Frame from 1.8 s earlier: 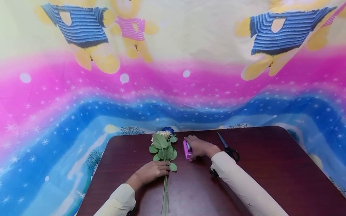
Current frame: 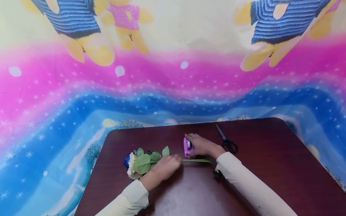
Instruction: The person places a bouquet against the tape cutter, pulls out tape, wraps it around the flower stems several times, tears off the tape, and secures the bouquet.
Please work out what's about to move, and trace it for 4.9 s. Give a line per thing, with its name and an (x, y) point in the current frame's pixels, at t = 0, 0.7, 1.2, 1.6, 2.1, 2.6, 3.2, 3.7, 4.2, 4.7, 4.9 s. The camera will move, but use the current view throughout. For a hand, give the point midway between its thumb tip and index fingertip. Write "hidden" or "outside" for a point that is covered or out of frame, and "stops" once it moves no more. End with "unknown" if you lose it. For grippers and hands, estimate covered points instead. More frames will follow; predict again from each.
artificial flower bouquet: (152, 162) (153, 160) (155, 161) (155, 160) (157, 159) (157, 157) (157, 157) (158, 157) stops
left hand: (178, 162) (179, 161) (182, 161) (182, 162) (185, 161) (186, 160) (185, 160) (184, 160) (185, 159) stops
right hand: (188, 146) (196, 161) (196, 161) (195, 162) (194, 149) (193, 148) (192, 149) (190, 151) (191, 147) stops

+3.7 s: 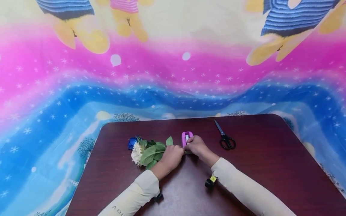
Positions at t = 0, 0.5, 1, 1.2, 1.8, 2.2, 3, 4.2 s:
right hand: (189, 146) (190, 142) (191, 142) (191, 142) (193, 148) (194, 157) (191, 158) (191, 153)

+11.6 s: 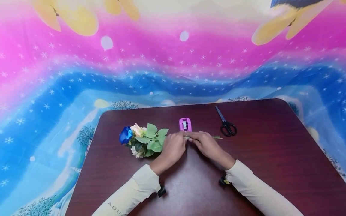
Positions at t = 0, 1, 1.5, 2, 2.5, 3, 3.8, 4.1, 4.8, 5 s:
artificial flower bouquet: (152, 139) (151, 142) (151, 145) (152, 146) (152, 149) (153, 148) (151, 144) stops

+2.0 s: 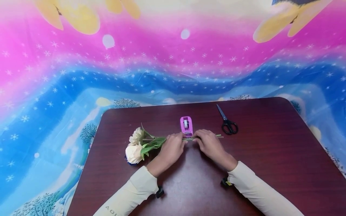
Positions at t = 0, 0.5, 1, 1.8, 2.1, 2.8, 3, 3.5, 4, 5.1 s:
artificial flower bouquet: (153, 144) (153, 147) (154, 145) (152, 142) (152, 140) (152, 140) (152, 140) (152, 139) (152, 138) (152, 131)
left hand: (187, 141) (188, 142) (188, 141) (186, 141) (185, 140) (186, 139) (185, 138) (183, 138) (183, 139) (185, 128)
right hand: (194, 139) (192, 140) (192, 139) (191, 139) (191, 140) (190, 138) (189, 136) (190, 142) (191, 134) (190, 127)

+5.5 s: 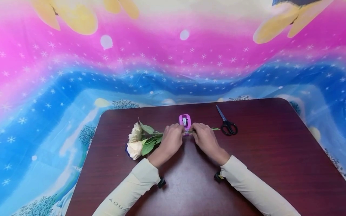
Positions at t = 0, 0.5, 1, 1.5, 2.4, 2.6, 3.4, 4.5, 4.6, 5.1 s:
artificial flower bouquet: (152, 139) (152, 141) (153, 142) (151, 141) (151, 138) (152, 138) (151, 142) (151, 140) (151, 138) (149, 130)
left hand: (186, 133) (185, 136) (186, 139) (185, 137) (185, 137) (186, 138) (186, 140) (182, 139) (182, 137) (181, 127)
right hand: (192, 132) (191, 136) (191, 138) (191, 137) (192, 136) (193, 136) (191, 138) (191, 134) (191, 130) (190, 124)

